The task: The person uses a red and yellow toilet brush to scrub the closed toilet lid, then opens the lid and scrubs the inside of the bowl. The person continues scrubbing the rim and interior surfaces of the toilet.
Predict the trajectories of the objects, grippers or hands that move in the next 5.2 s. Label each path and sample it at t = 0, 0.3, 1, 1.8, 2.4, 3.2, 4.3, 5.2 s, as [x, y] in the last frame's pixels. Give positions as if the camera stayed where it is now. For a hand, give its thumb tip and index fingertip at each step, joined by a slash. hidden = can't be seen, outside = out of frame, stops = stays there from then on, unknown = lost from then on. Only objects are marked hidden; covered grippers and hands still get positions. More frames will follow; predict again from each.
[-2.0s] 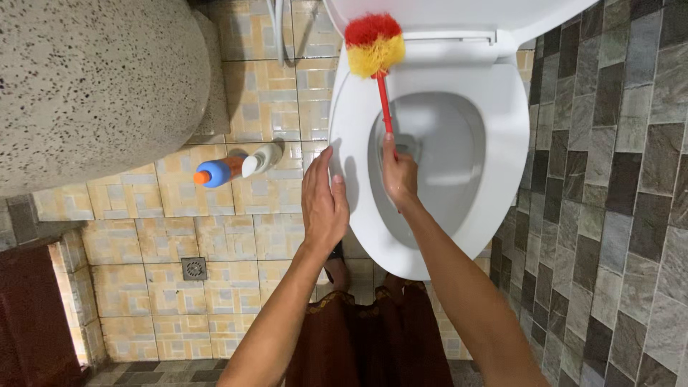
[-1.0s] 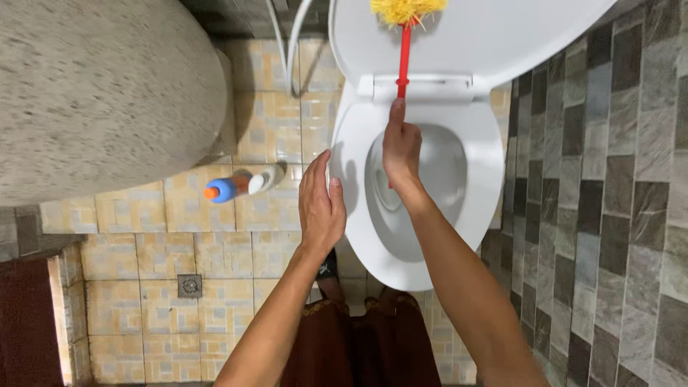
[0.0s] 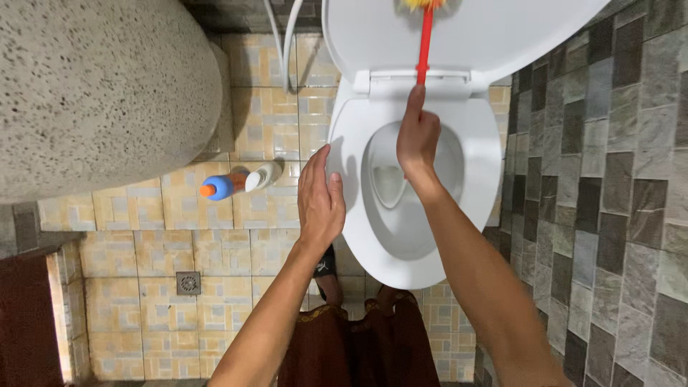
red and yellow toilet brush: [428, 19] outside [430, 73] [431, 71] outside [440, 97] outside [466, 75]
left hand: [335, 172]/[325, 147] [347, 163]/[336, 133] [363, 179]/[355, 154] [373, 170]/[364, 142] [367, 157]/[354, 122] [387, 183]/[380, 157] [407, 147]/[396, 111] [401, 170]/[391, 145]
right hand: [417, 86]/[418, 134] [443, 47]/[438, 106] [422, 125]/[417, 165] [428, 124]/[425, 167] [478, 56]/[460, 118] [435, 142]/[432, 179] [490, 65]/[481, 124] [456, 125]/[454, 166]

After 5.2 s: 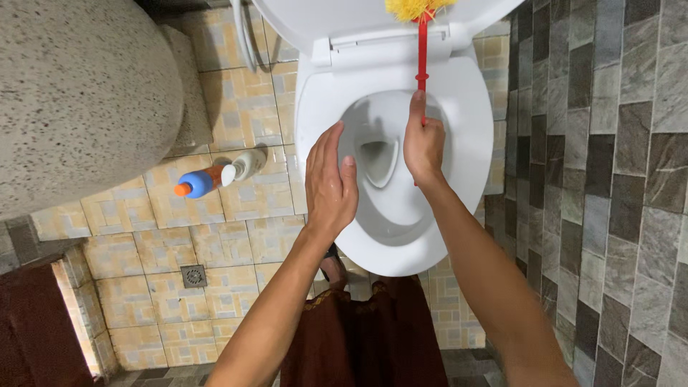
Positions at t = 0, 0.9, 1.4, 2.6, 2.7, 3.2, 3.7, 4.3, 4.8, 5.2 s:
red and yellow toilet brush: [424, 28] [431, 34] outside [445, 62] [444, 68] [469, 34] outside outside [464, 55] [480, 53]
left hand: [348, 155]/[337, 125] [357, 144]/[346, 111] [361, 121]/[345, 73] [386, 158]/[376, 130] [384, 159]/[375, 132] [385, 145]/[375, 112] [394, 133]/[384, 84] [405, 164]/[395, 128] [404, 172]/[393, 143] [404, 166]/[394, 137]
right hand: [418, 92]/[422, 140] [425, 98]/[422, 146] [470, 8]/[459, 92] [440, 115]/[437, 156] [438, 120]/[435, 160] [458, 100]/[453, 147] [518, 5]/[497, 89] [487, 55]/[478, 120] [455, 112]/[448, 154] [469, 110]/[461, 153]

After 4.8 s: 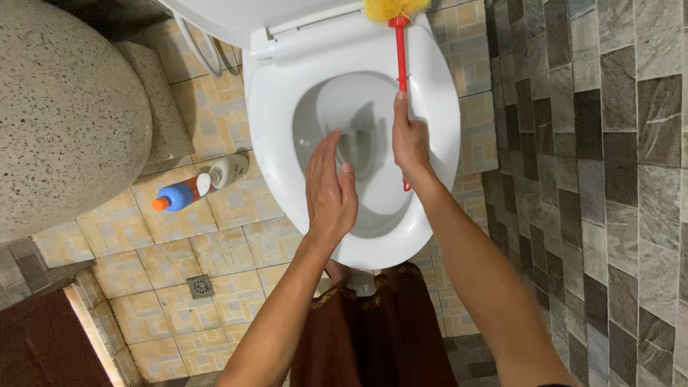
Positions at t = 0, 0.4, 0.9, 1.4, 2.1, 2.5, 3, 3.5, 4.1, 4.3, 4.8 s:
red and yellow toilet brush: [400, 30] [416, 25] outside [431, 24] [398, 96] [330, 123] [414, 71] [301, 115] [418, 72] [406, 78] [306, 127]
left hand: [346, 162]/[335, 133] [342, 156]/[333, 127] [331, 150]/[318, 111] [316, 176]/[306, 145] [320, 204]/[297, 170] [317, 202]/[298, 170] [307, 199]/[288, 167] [310, 199]/[291, 166] [312, 202]/[292, 167] stops
right hand: [401, 91]/[403, 136] [416, 88]/[416, 134] outside/[439, 81] [432, 109]/[417, 147] [384, 161]/[372, 189] [349, 181]/[348, 205] [401, 138]/[387, 170] [331, 177]/[333, 198] [411, 140]/[400, 172] [390, 147]/[377, 179] [324, 187]/[323, 207]

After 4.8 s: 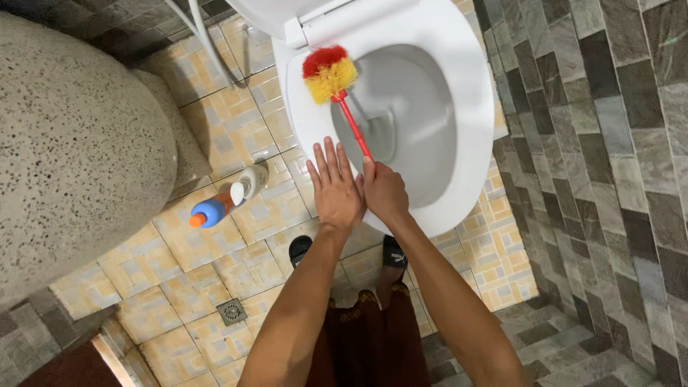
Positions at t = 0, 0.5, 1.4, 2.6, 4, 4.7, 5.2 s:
red and yellow toilet brush: [342, 103] [466, 54] [459, 110] [484, 132] [500, 104] [452, 190] [449, 202]
left hand: [361, 175]/[336, 144] [367, 191]/[349, 150] [362, 189]/[350, 156] [356, 177]/[347, 169] [359, 181]/[351, 172] [350, 176]/[340, 167] [363, 180]/[346, 160]
right hand: [367, 158]/[366, 180] [452, 118]/[434, 148] [448, 165]/[432, 193] [475, 189]/[465, 223] [483, 166]/[461, 190] [436, 242]/[420, 258] [435, 256]/[418, 277]

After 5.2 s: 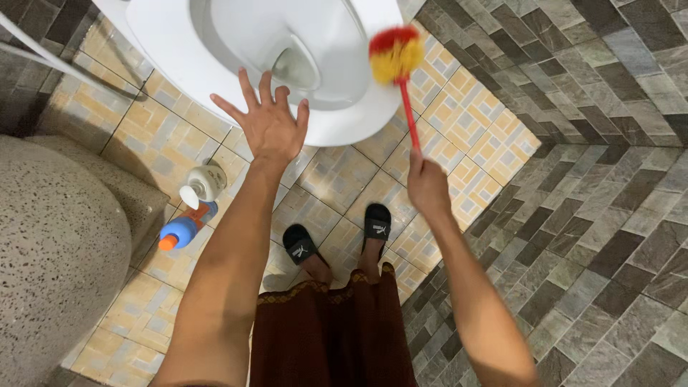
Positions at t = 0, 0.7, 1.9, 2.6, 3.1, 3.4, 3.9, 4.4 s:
red and yellow toilet brush: [403, 87] [408, 131] [420, 114] [382, 133] [431, 31] [416, 137] [345, 132] [250, 82]
left hand: [303, 104]/[283, 96] [324, 107]/[309, 93] [315, 108]/[299, 91] [313, 115]/[301, 99] [313, 121]/[304, 115] [314, 117]/[304, 103] [310, 161]/[279, 135] [251, 207]/[217, 192]
right hand: [414, 148]/[411, 180] [416, 188]/[415, 217] [423, 173]/[416, 204] [401, 187]/[400, 208] [446, 99]/[443, 131] [443, 182]/[447, 202] [381, 170]/[392, 186] [292, 128]/[315, 154]

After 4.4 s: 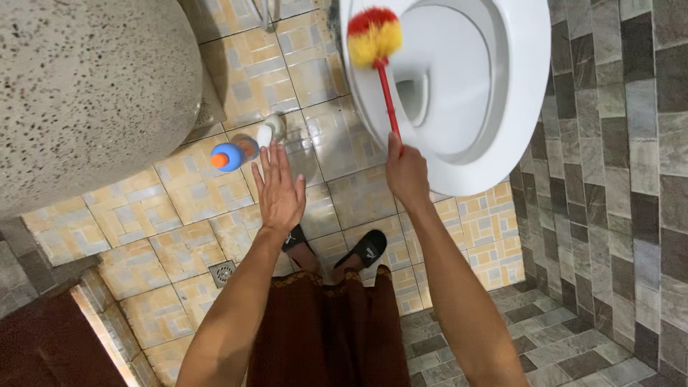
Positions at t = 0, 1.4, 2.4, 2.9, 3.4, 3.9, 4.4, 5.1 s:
red and yellow toilet brush: [382, 70] [339, 68] [358, 78] outside [382, 45] outside [422, 40] outside
left hand: [300, 177]/[278, 146] [239, 206]/[233, 185] [294, 195]/[286, 176] [385, 150]/[367, 127] [415, 137]/[377, 103] [418, 142]/[383, 99] [414, 147]/[378, 107] [416, 150]/[385, 119]
right hand: [393, 133]/[391, 165] [351, 134]/[351, 165] [382, 139]/[384, 171] [553, 61]/[537, 87] [417, 108]/[418, 138] [513, 50]/[501, 82] [445, 102]/[440, 125] [465, 70]/[461, 103]

